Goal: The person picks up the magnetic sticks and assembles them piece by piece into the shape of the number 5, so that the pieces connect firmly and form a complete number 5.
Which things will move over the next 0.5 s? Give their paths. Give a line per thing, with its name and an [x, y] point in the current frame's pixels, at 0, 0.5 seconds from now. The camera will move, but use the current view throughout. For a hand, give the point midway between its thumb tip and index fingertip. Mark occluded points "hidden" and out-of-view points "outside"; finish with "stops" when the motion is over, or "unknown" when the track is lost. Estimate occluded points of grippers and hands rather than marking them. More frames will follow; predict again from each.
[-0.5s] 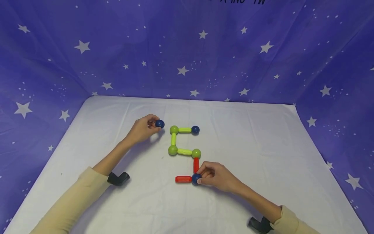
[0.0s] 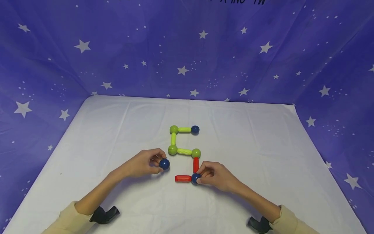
blue magnetic ball: [165, 164] [170, 177]
left hand: [162, 166] [168, 179]

